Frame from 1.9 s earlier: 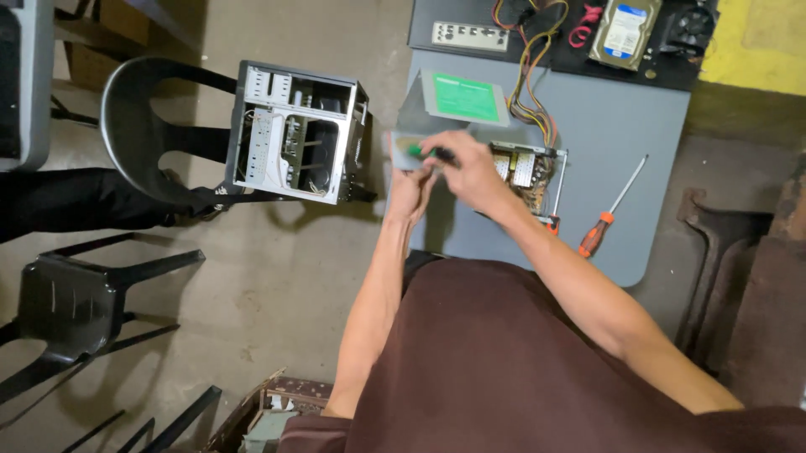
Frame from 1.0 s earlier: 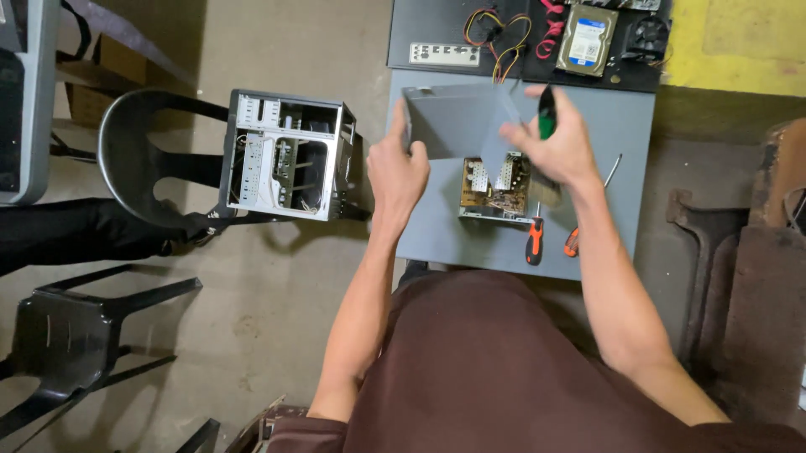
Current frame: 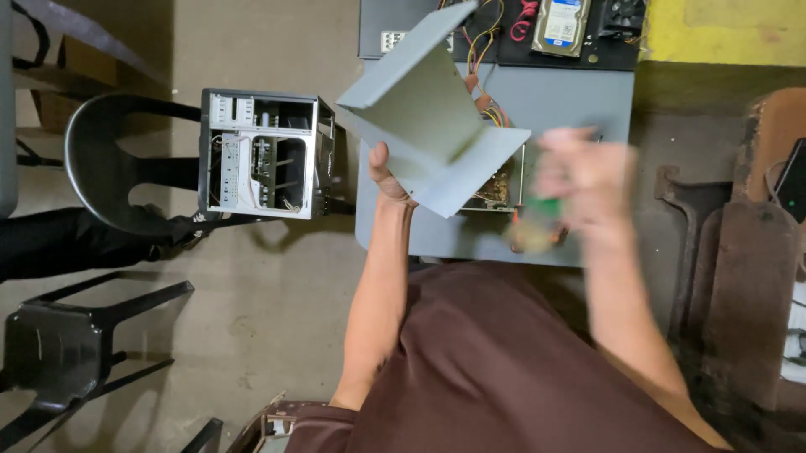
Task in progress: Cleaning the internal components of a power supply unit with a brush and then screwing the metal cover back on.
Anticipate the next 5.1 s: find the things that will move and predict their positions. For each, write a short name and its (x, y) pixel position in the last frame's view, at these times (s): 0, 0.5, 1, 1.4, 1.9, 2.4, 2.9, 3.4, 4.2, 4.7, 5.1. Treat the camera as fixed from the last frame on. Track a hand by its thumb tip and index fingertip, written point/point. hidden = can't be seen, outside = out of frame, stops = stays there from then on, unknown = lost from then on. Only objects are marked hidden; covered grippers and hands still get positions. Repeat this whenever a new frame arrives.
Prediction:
green-handled paintbrush: (544, 205) (549, 188) (588, 116) (688, 125) (660, 166) (585, 160) (518, 163) (544, 150) (546, 104) (532, 135) (531, 143)
grey U-shaped metal cover: (428, 113) (474, 127) (453, 140) (356, 192) (382, 193) (390, 190) (391, 176) (393, 184) stops
left hand: (378, 139)/(421, 98) (425, 141)/(502, 96) (419, 158)/(439, 133) (341, 197)/(348, 185) (385, 205)/(379, 205) (393, 202)/(368, 218) (420, 191)/(401, 198) (495, 215)/(483, 161) (498, 210)/(488, 163) stops
right hand: (545, 133)/(553, 154) (591, 180)/(560, 188) (625, 93)/(607, 121) (780, 137)/(723, 144) (725, 176)/(678, 177) (620, 159)/(616, 168) (525, 177)/(523, 163) (560, 157)/(560, 156) (556, 113)/(556, 113) (534, 145)/(538, 145) (535, 166)/(537, 169)

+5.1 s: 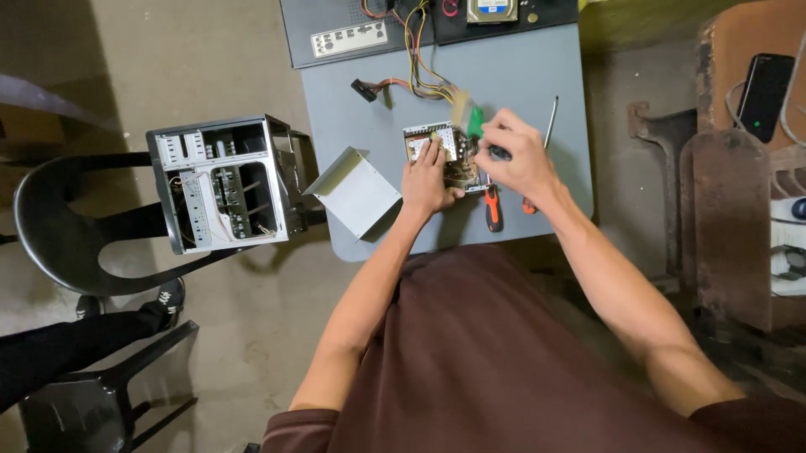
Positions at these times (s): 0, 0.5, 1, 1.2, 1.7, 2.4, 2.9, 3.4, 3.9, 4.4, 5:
green-handled paintbrush: (476, 126) (459, 154) (453, 145) (443, 151) (436, 151) (450, 160) (455, 141) (430, 161) (449, 137) (455, 150) (452, 139)
left hand: (465, 196)/(444, 151) (461, 196)/(429, 155) (463, 199)/(420, 147) (464, 198)/(407, 140) (465, 198)/(404, 138) (465, 198)/(407, 140) (465, 198)/(406, 141) (467, 197)/(398, 147) (465, 194)/(408, 148) (462, 196)/(425, 161) (462, 196)/(427, 164)
right hand: (485, 148)/(487, 151) (461, 163)/(470, 165) (453, 154)/(463, 156) (448, 158)/(457, 157) (440, 153)/(457, 157) (453, 157)/(467, 157) (457, 137)/(471, 143) (431, 150)/(453, 156) (451, 141)/(467, 150) (455, 148)/(467, 155) (460, 140)/(474, 146)

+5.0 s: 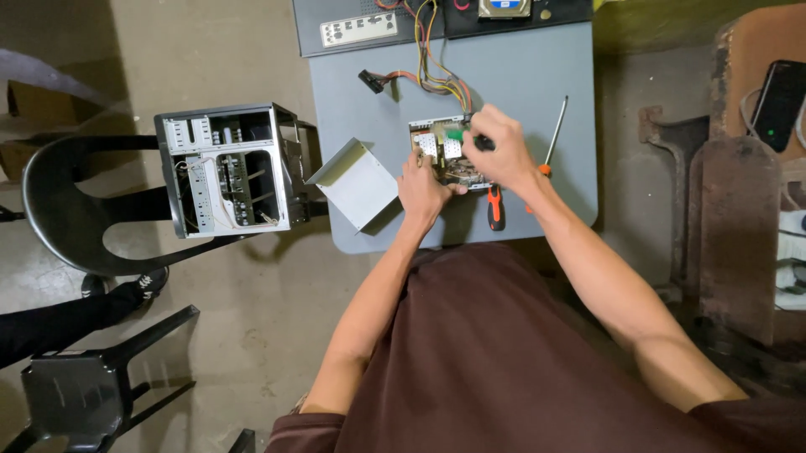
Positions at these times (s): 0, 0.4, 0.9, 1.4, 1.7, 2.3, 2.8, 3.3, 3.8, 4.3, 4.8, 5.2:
green-handled paintbrush: (457, 135) (474, 161) (474, 140) (457, 138) (469, 142) (475, 140) (445, 144) (439, 130) (419, 139) (410, 147) (411, 142) (417, 149)
power supply unit with circuit board and cables: (447, 154) (447, 154) (447, 154) (447, 154) (447, 154) (447, 154) (447, 154) (458, 162) (457, 165) (459, 164) (458, 167) (458, 160)
left hand: (465, 192)/(431, 159) (466, 193)/(432, 159) (467, 193)/(432, 157) (467, 193)/(422, 167) (466, 195)/(424, 169) (467, 197)/(428, 177) (466, 195)/(429, 179) (475, 200)/(435, 179) (475, 199)/(432, 174) (459, 189)/(444, 182) (459, 188)/(454, 187) (469, 188)/(470, 190)
right hand: (465, 136)/(480, 143) (484, 146)/(502, 150) (477, 132)/(494, 138) (468, 128)/(486, 135) (489, 129)/(500, 146) (481, 127)/(501, 142) (447, 147)/(460, 156) (430, 133)/(445, 126) (423, 135)/(437, 130) (421, 161)/(421, 158) (422, 148)/(423, 146) (423, 173)/(426, 167)

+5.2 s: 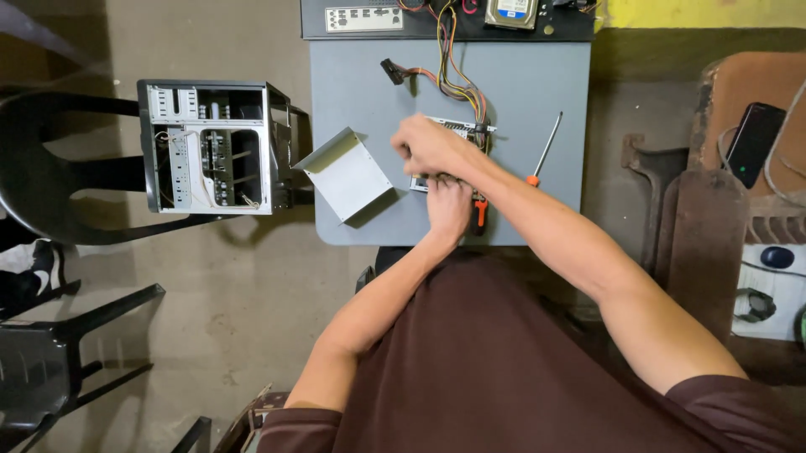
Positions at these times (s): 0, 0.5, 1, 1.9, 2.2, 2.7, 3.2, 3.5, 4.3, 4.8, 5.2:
green-handled paintbrush: (404, 143) (417, 150) (429, 135) (475, 145) (498, 131) (543, 104) (519, 102) (523, 95) stops
grey U-shaped metal cover: (344, 174) (344, 174) (344, 174) (344, 174) (344, 174) (344, 174) (339, 171) (327, 164) (384, 125) (440, 109) (467, 103)
power supply unit with circuit board and cables: (450, 157) (449, 156) (449, 156) (449, 156) (449, 156) (443, 161) (422, 161) stops
left hand: (457, 187)/(458, 190) (461, 190)/(461, 195) (462, 186)/(463, 193) (462, 191)/(462, 194) (454, 188)/(453, 188) (444, 196)/(439, 193) (361, 214)/(341, 193) (330, 203)/(328, 207) (350, 159)/(346, 141) (386, 119)/(394, 143) (375, 105)/(377, 61)
right hand: (413, 166)/(417, 160) (417, 166)/(418, 162) (428, 148)/(434, 144) (464, 157)/(475, 158) (491, 147)/(494, 142) (549, 126)/(553, 121) (517, 135)/(526, 118) (467, 147)/(467, 129) (451, 107)/(421, 86) (470, 81)/(470, 120) (553, 62)/(489, 53)

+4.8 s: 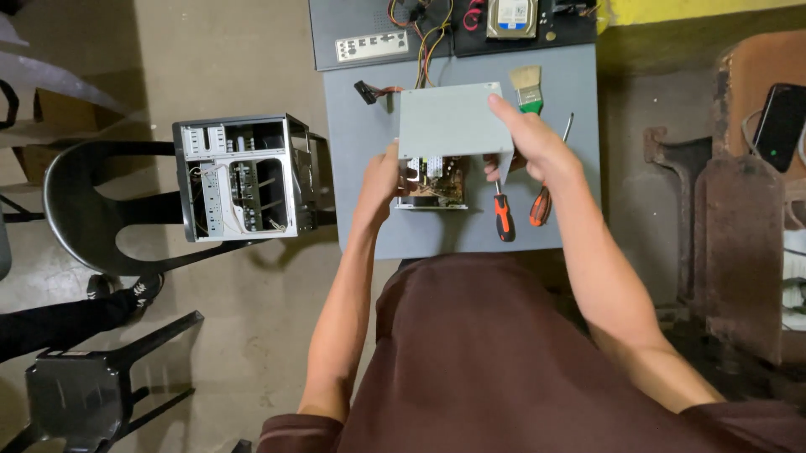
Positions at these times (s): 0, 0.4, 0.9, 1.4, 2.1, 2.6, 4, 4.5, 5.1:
grey U-shaped metal cover: (453, 126) (480, 119) (517, 145) (487, 152) (460, 144) (431, 121) (435, 188) (432, 169) (429, 172)
left hand: (403, 140)/(412, 162) (392, 130)/(391, 89) (522, 207)/(481, 144) (425, 114)/(428, 124) (412, 124)/(419, 143) (398, 103)/(394, 125) (403, 182)/(393, 192) (402, 165)/(394, 182) (403, 163)/(395, 175)
right hand: (480, 98)/(483, 134) (558, 73)/(496, 71) (572, 101)/(515, 72) (550, 107)/(533, 164) (499, 130)/(522, 163) (455, 112)/(460, 127) (465, 191)/(466, 192) (459, 175)/(468, 182) (461, 179)/(471, 181)

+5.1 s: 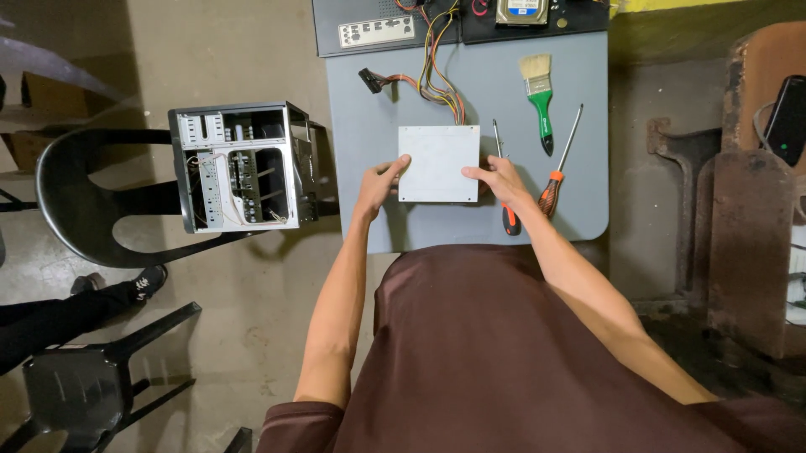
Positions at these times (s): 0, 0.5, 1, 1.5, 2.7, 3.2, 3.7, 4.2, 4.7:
grey U-shaped metal cover: (438, 164) (438, 167) (439, 169) (439, 170) (437, 194) (433, 199) stops
power supply unit with circuit board and cables: (438, 169) (438, 169) (438, 169) (438, 173) (438, 195) (433, 201) stops
small screw: hidden hidden hidden hidden hidden (502, 147) (503, 161) (461, 163) (460, 162)
left hand: (411, 154)/(401, 167) (409, 159)/(399, 172) (410, 168)/(402, 180) (417, 169)/(401, 180) (403, 166)/(402, 159) (396, 170)/(392, 154) (455, 189)/(462, 182) (466, 179)/(458, 158) (465, 179)/(458, 158)
right hand: (469, 171)/(478, 173) (467, 175)/(478, 184) (464, 178)/(473, 183) (459, 177)/(471, 181) (468, 162)/(464, 154) (527, 157)/(522, 153) (507, 161)/(504, 159) (462, 162)/(463, 161) (463, 162)/(463, 160)

